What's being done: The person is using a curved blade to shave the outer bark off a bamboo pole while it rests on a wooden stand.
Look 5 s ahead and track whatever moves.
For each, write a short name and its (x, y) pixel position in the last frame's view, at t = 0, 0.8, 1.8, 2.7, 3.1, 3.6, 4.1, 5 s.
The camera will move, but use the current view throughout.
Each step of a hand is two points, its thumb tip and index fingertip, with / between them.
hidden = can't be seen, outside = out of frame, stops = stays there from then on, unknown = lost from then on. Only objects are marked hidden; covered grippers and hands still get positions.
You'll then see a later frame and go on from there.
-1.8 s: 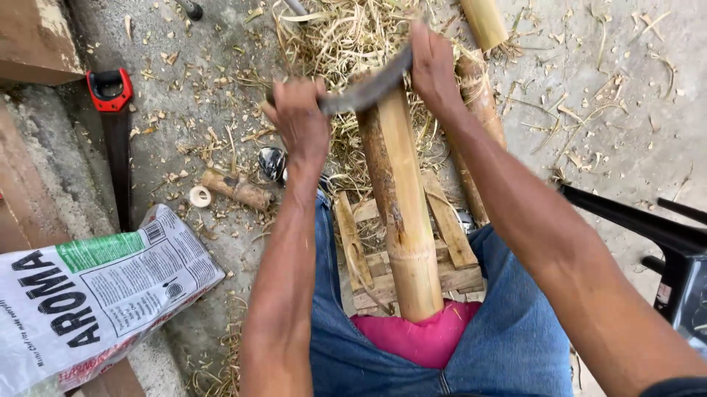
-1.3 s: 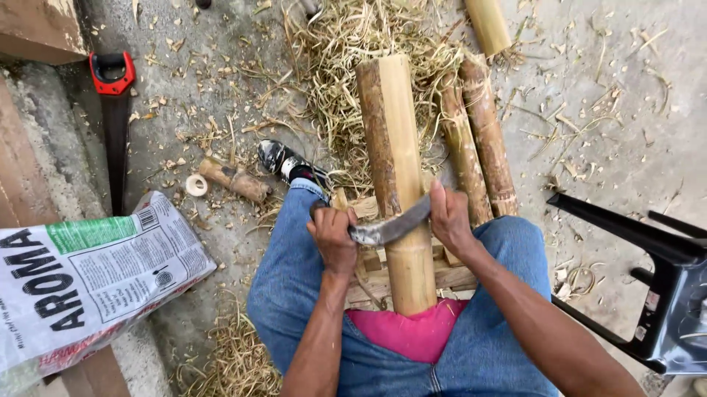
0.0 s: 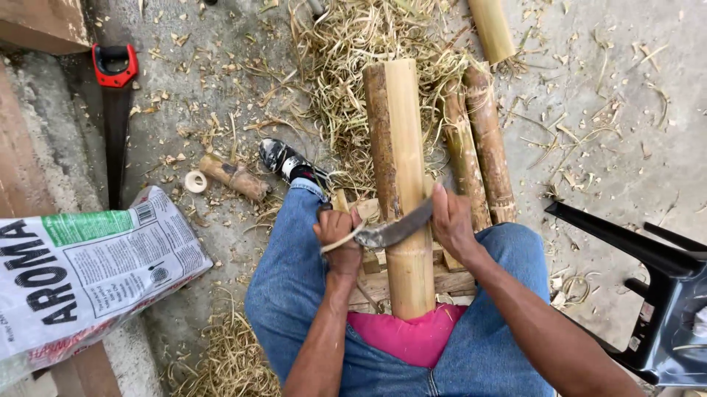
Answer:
curved metal blade: (387, 235) (373, 136) (374, 92) (367, 51) (306, 162) (305, 223) (310, 223) (291, 222)
thick, partly shaved bamboo pole: (401, 190) (401, 190) (401, 190) (401, 190) (385, 164) (389, 169) (407, 172) (407, 176)
left hand: (359, 209)/(355, 224) (342, 122)/(339, 134) (344, 71)/(341, 89) (331, 28)/(331, 48) (344, 184)/(340, 190) (313, 263)/(300, 280) (307, 259)/(295, 267) (282, 252)/(275, 259)
right hand: (438, 188)/(435, 207) (438, 65)/(432, 97) (444, 24)/(436, 58) outside/(429, 23) (378, 192)/(412, 163) (374, 205)/(416, 181) (386, 206)/(431, 183) (393, 197)/(401, 180)

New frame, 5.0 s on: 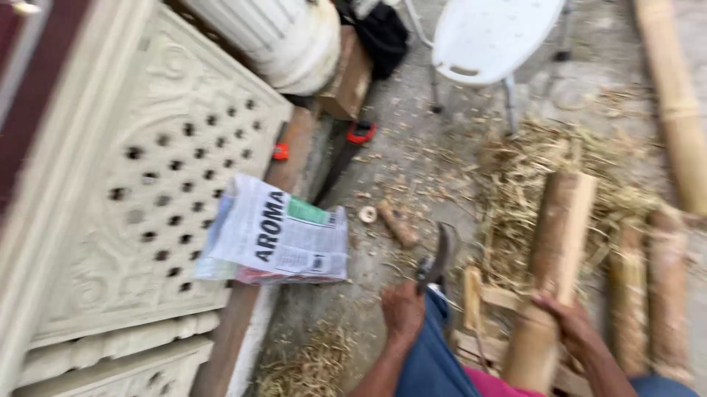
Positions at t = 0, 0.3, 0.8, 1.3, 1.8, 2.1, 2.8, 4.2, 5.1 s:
curved metal blade: (439, 265) (425, 261) (442, 264) (543, 295) (535, 320) (539, 283) (559, 191) (554, 252) (563, 201)
left hand: (421, 286)/(413, 288) (418, 289)/(410, 294) (460, 271)/(450, 272) (503, 296)/(505, 291) (521, 291)/(506, 294) (526, 247)/(513, 254) (541, 164)/(529, 172) (538, 222)/(528, 231) (545, 167)/(530, 179)
right hand: (534, 289)/(543, 283) (544, 301)/(549, 289) (532, 301)/(578, 292) (641, 321)/(608, 325) (607, 311)/(588, 335) (612, 273)/(594, 298) (636, 169)/(620, 190) (634, 235)/(619, 260) (636, 185)/(616, 206)

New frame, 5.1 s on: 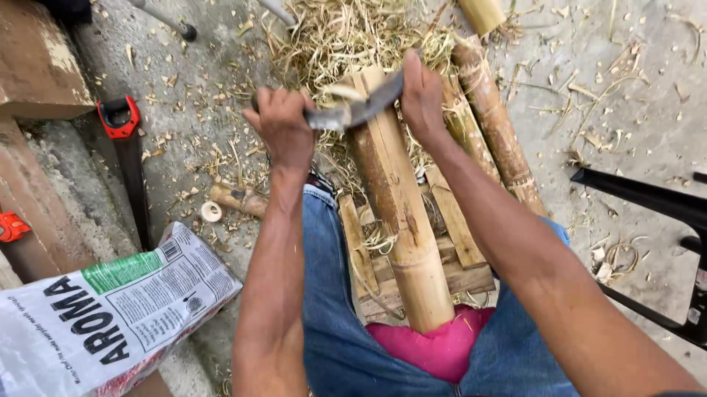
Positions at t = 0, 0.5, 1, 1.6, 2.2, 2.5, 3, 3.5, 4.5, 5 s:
curved metal blade: (353, 114) (389, 248) (361, 163) (388, 247) (367, 184) (342, 85) (395, 262) (347, 120) (375, 231) (323, 80)
left hand: (311, 84)/(306, 108) (359, 224)/(352, 236) (328, 134)/(322, 153) (361, 225)/(357, 235) (333, 153)/(326, 171) (305, 62)/(304, 81) (363, 239)/(360, 254) (308, 95)/(308, 115) (341, 213)/(339, 227) (284, 66)/(288, 89)
right hand: (411, 53)/(406, 86) (447, 204)/(442, 222) (428, 107)/(412, 138) (450, 202)/(442, 219) (434, 139)/(424, 165) (399, 27)/(397, 55) (446, 207)/(446, 229) (404, 39)/(406, 72) (418, 173)/(422, 179) (373, 6)/(376, 27)

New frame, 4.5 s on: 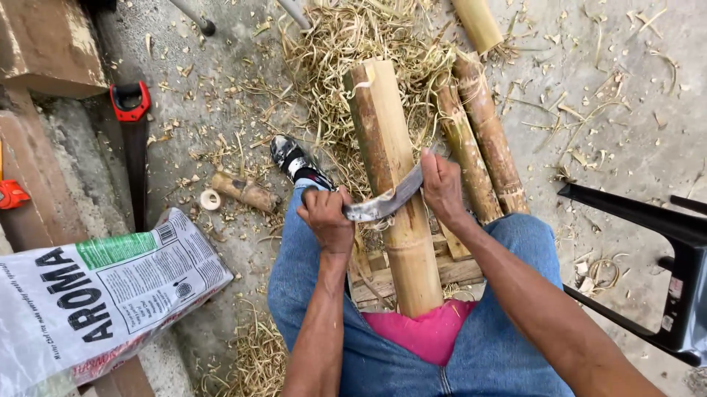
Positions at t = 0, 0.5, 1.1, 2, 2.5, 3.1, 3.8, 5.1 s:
curved metal blade: (378, 208) (341, 64) (376, 238) (361, 135) (372, 219) (344, 85) (361, 172) (325, 206)
thick, partly shaved bamboo pole: (394, 185) (394, 185) (394, 185) (394, 185) (394, 185) (394, 185) (394, 185) (391, 151)
left hand: (347, 188)/(343, 202) (307, 46)/(308, 68) (346, 216)/(343, 230) (334, 131)/(332, 140) (345, 202)/(342, 214) (312, 86)/(311, 98) (334, 151)/(330, 168) (303, 223)/(295, 230)
right hand: (422, 155)/(425, 163) (394, 0)/(393, 21) (425, 183)/(430, 199) (407, 65)/(409, 77) (415, 165)/(417, 176) (387, 13)/(394, 33) (414, 108)/(414, 135) (374, 198)/(424, 160)

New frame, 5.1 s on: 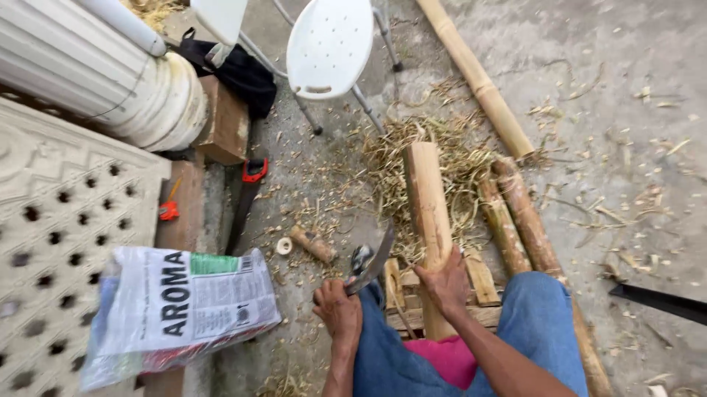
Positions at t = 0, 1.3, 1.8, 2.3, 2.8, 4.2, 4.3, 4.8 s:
curved metal blade: (372, 268) (373, 262) (373, 262) (372, 261) (373, 260) (364, 273) (360, 273) (436, 285)
thick, partly shaved bamboo pole: (432, 239) (453, 248) (450, 249) (451, 249) (450, 248) (449, 253) (453, 247) (433, 261)
left hand: (352, 279)/(345, 285) (357, 283)/(350, 278) (357, 286)/(351, 282) (357, 284)/(351, 280) (357, 286)/(353, 281) (348, 300)/(345, 295) (348, 298)/(345, 293) (415, 279)/(410, 284)
right hand: (414, 267)/(458, 243) (433, 267)/(477, 245) (430, 268)/(476, 246) (428, 265)/(474, 245) (429, 268)/(475, 245) (435, 279)/(472, 257) (435, 276)/(468, 255) (497, 250)/(483, 270)

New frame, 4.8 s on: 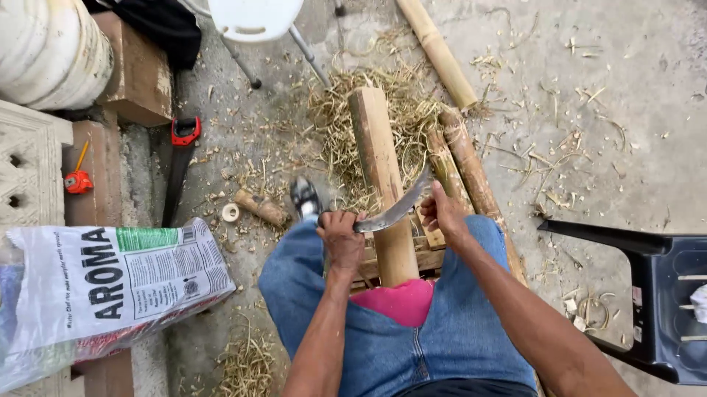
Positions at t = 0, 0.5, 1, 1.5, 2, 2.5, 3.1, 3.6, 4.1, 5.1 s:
curved metal blade: (382, 221) (387, 233) (367, 179) (371, 179) (378, 222) (358, 138) (387, 255) (365, 158) (385, 236) (341, 150)
left hand: (362, 216)/(357, 222) (363, 223)/(356, 230) (342, 166)/(337, 179) (346, 172)/(345, 180) (349, 209)/(346, 220) (331, 135)/(331, 146) (358, 235)/(356, 245) (342, 155)/(340, 161) (358, 223)/(354, 231) (356, 170)/(359, 180)
right hand: (438, 182)/(425, 204) (422, 191)/(424, 208) (400, 136)/(403, 144) (410, 129)/(411, 150) (411, 181)/(414, 188) (389, 88)/(394, 105) (425, 212)/(427, 220) (395, 111)/(399, 123) (424, 200)/(427, 200) (388, 170)/(412, 161)

